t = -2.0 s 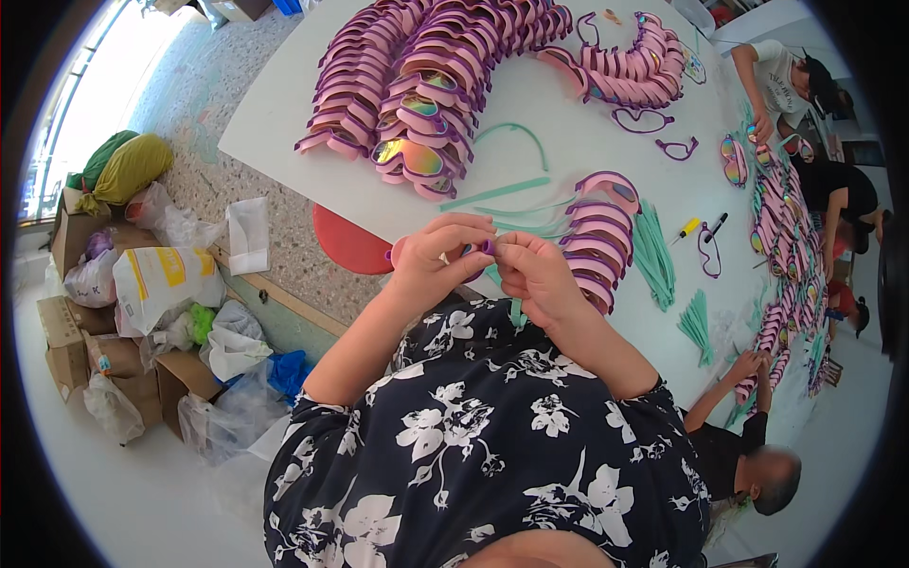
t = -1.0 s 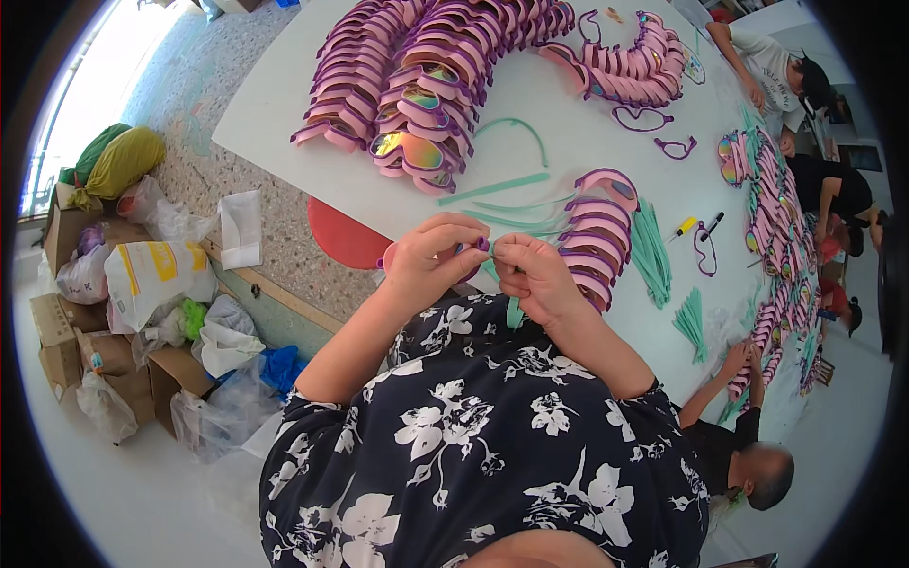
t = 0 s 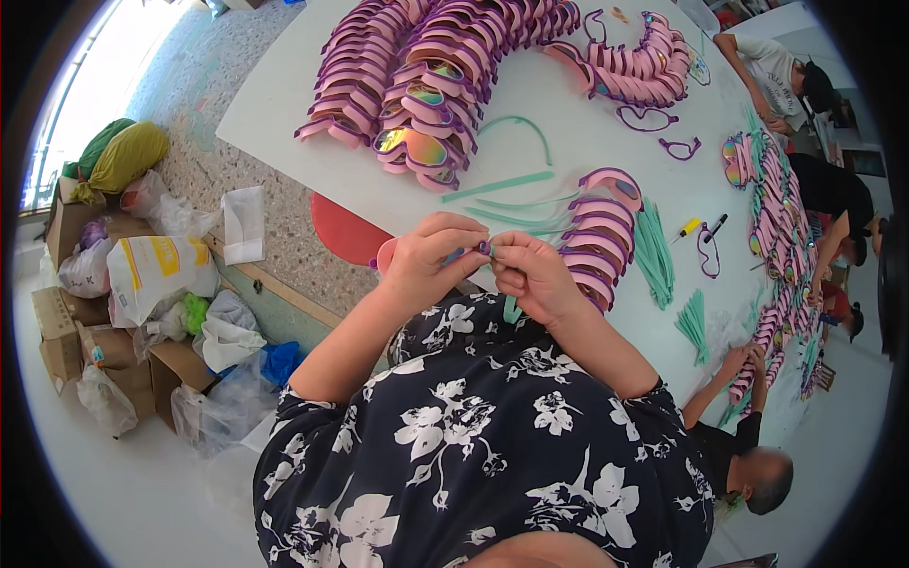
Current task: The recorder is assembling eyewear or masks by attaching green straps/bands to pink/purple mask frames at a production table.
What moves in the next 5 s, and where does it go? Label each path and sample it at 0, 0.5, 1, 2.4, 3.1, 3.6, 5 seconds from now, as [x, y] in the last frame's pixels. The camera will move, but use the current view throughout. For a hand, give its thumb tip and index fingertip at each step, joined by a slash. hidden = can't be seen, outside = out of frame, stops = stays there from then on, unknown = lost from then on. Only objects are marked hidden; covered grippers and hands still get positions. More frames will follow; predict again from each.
pink and purple goggles: [438, 257] [440, 260] [467, 273] [470, 295] [477, 300] [502, 298] [504, 308]
green rubber strap: [510, 305] [506, 306] [511, 301] [467, 321] [468, 295] [495, 268] [499, 255]
left hand: [479, 258]/[484, 241] [481, 261]/[485, 245] [475, 259]/[480, 241] [480, 297]/[490, 254] [471, 260]/[478, 264] [489, 258]/[493, 261] [504, 298]/[499, 283]
right hand: [500, 248]/[496, 250] [498, 250]/[491, 253] [495, 253]/[496, 247] [491, 287]/[495, 285] [508, 239]/[506, 261] [545, 175]/[546, 195] [472, 189]/[482, 203]

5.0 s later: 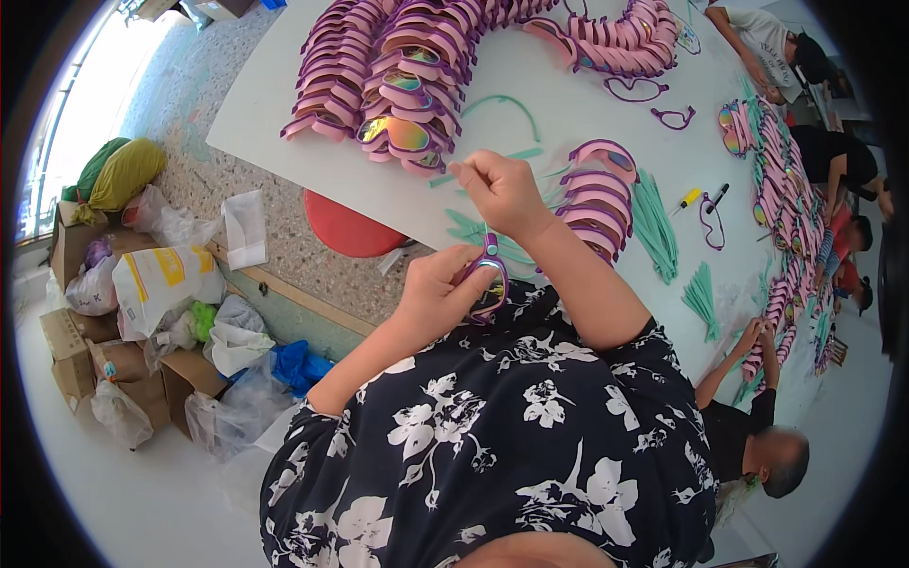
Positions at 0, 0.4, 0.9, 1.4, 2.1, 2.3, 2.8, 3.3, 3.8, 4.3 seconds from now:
pink and purple goggles: [486, 284] [463, 224] [599, 122] [596, 141] [604, 137] stops
green rubber strap: [487, 234] [441, 185] [516, 155] hidden hidden hidden hidden hidden hidden hidden
pink and purple goggles: [552, 37] [552, 37] [552, 37] [552, 37] [555, 41] [550, 42] [463, 245] [425, 297] [429, 303] [434, 279]
green rubber strap: [523, 155] [523, 155] [523, 155] [523, 155] [523, 155] [523, 155] [523, 155] [523, 155] [454, 155] [653, 208]
left hand: [493, 277]/[487, 262] [441, 197]/[440, 187] [537, 124]/[550, 133] [504, 185]/[504, 188] [513, 216]/[510, 214] [507, 214]/[500, 203] [506, 246]/[492, 212] [417, 259]/[426, 260] [418, 270]/[427, 267] [445, 246]/[450, 230]
right hand: [453, 169]/[466, 183] [479, 219]/[493, 175] [619, 147]/[615, 117] [619, 162]/[609, 150] [562, 74]/[572, 82] [566, 70]/[565, 81] [500, 235]/[494, 250] [550, 103]/[551, 106] [485, 173]/[487, 166] [458, 227]/[457, 213]

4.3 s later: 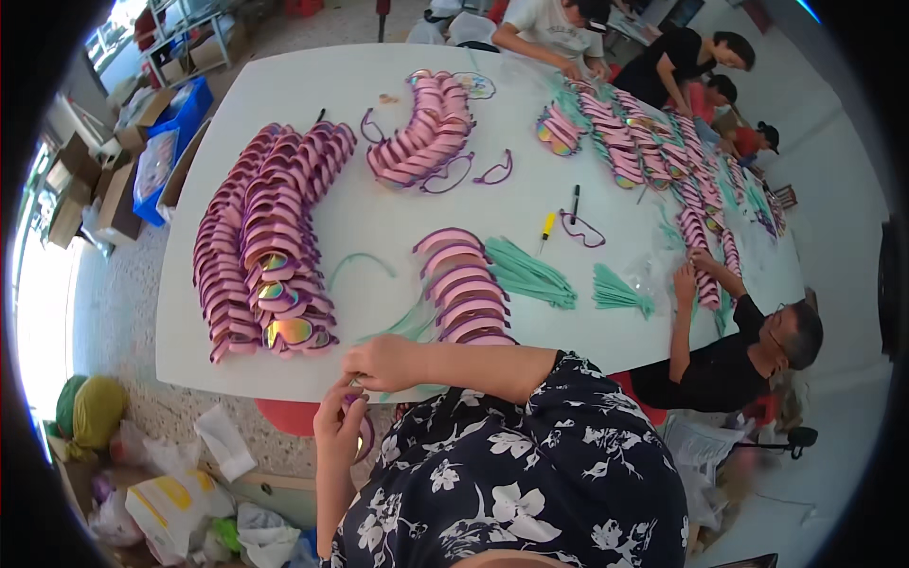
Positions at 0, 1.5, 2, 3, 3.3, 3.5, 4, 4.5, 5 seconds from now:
pink and purple goggles: [361, 430] [353, 388] [330, 396] [335, 414] [363, 406] [364, 404] [342, 409] [392, 410] [402, 415]
green rubber strap: [405, 335] [397, 410] [398, 415] [407, 419] [409, 413] [408, 411] [416, 415] [449, 414] [458, 419]
left hand: [359, 401]/[356, 388] [365, 370]/[365, 352] [379, 383]/[374, 362] [382, 395]/[379, 377] [386, 391]/[380, 373] [389, 392]/[384, 372] [390, 396]/[387, 378] [386, 394]/[386, 383] [395, 395]/[398, 384]
right hand: [361, 382]/[356, 373] [382, 358]/[385, 361] [386, 368]/[387, 371] [396, 377]/[392, 379] [399, 375]/[399, 376] [399, 376]/[399, 377] [401, 385]/[399, 388] [398, 384]/[402, 388] [409, 387]/[410, 390]

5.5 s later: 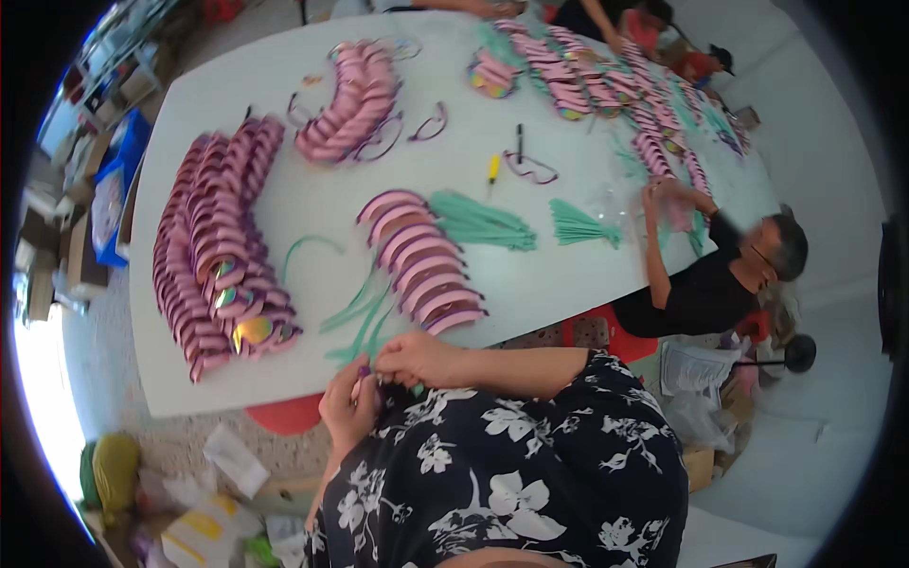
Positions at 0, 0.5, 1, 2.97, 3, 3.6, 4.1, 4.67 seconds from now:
pink and purple goggles: [362, 386] [348, 404] [343, 387] [377, 390] [376, 390] [381, 389] [375, 394] [374, 381]
green rubber strap: [416, 389] [424, 399] [411, 387] [398, 386] [396, 387] [383, 366] [358, 312] [346, 344]
left hand: [368, 379]/[359, 363] [382, 391]/[369, 376] [377, 382]/[364, 362] [374, 392]/[371, 376] [373, 391]/[370, 376] [368, 383]/[365, 370] [365, 395]/[362, 381] [359, 380]/[356, 369]
right hand: [377, 362]/[386, 373] [387, 378]/[387, 383] [380, 368]/[377, 374] [370, 343]/[371, 342] [367, 344]/[369, 343] [342, 302]/[356, 319] [336, 243]/[348, 247] [295, 322]/[317, 325]

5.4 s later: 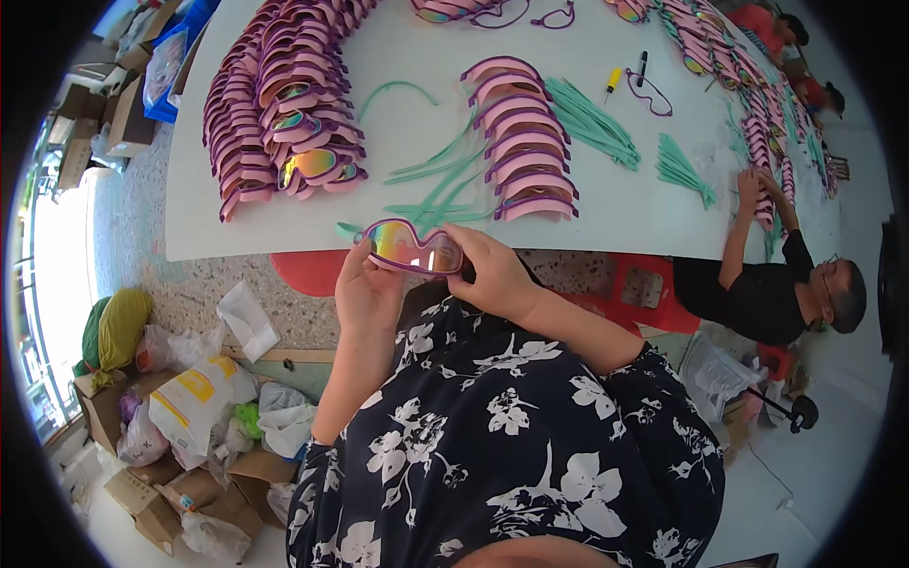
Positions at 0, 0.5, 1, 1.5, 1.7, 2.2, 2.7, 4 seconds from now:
pink and purple goggles: [501, 68] [501, 68] [498, 67] [503, 42] stops
pink and purple goggles: [413, 248] [534, 243] [501, 189] [515, 175] [521, 196] [546, 175] [542, 194] [568, 188]
green rubber strap: [349, 230] [447, 229] hidden hidden hidden hidden hidden hidden
green rubber strap: hidden hidden hidden hidden hidden hidden [550, 135] [615, 166]
nested row of pink goggles: [524, 145] [524, 145] [509, 124] [512, 102] stops
left hand: [364, 239]/[376, 230] [487, 243]/[489, 246] [454, 199]/[456, 199] [464, 191]/[466, 200] [472, 216]/[471, 237] [557, 192]/[551, 187] [543, 210]/[543, 185] [576, 165]/[580, 170]
right hand: [450, 279]/[450, 228] [566, 254]/[567, 232] [534, 197]/[533, 184] [543, 189]/[540, 169] [551, 207]/[546, 184] [567, 144]/[570, 137] [560, 146]/[563, 139] [618, 174]/[614, 173]

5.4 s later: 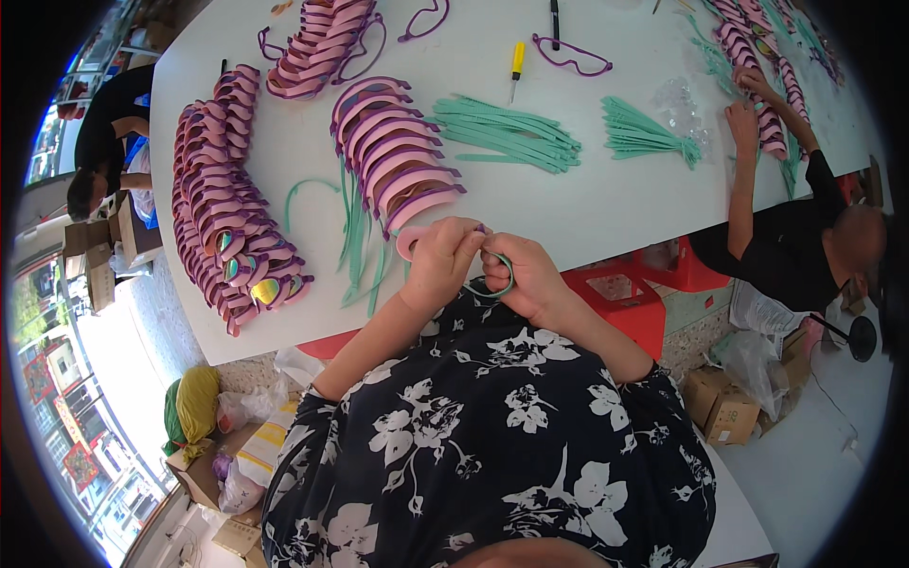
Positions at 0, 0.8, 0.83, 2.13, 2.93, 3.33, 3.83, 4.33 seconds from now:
pink and purple goggles: [430, 240] [419, 247] [419, 247] [456, 291] [456, 306] [462, 302] [468, 300] [480, 301]
green rubber strap: hidden [368, 239] [368, 239] [383, 275] [387, 276] [385, 279] [389, 280] [393, 282]
green rubber strap: [500, 290] [499, 291] [499, 291] [476, 311] [474, 298] [484, 283] [487, 257] [549, 205]
left hand: [477, 240]/[477, 231] [478, 251]/[471, 240] [478, 252]/[471, 242] [476, 294]/[482, 226] [461, 272]/[471, 232] [472, 256]/[476, 215] [473, 258]/[474, 221] [486, 265]/[491, 231]
right hand: [489, 239]/[489, 246] [489, 247]/[485, 253] [488, 248]/[483, 254] [489, 266]/[472, 275] [486, 241]/[490, 244] [485, 229]/[483, 260] [516, 181]/[511, 205] [604, 144]/[594, 165]

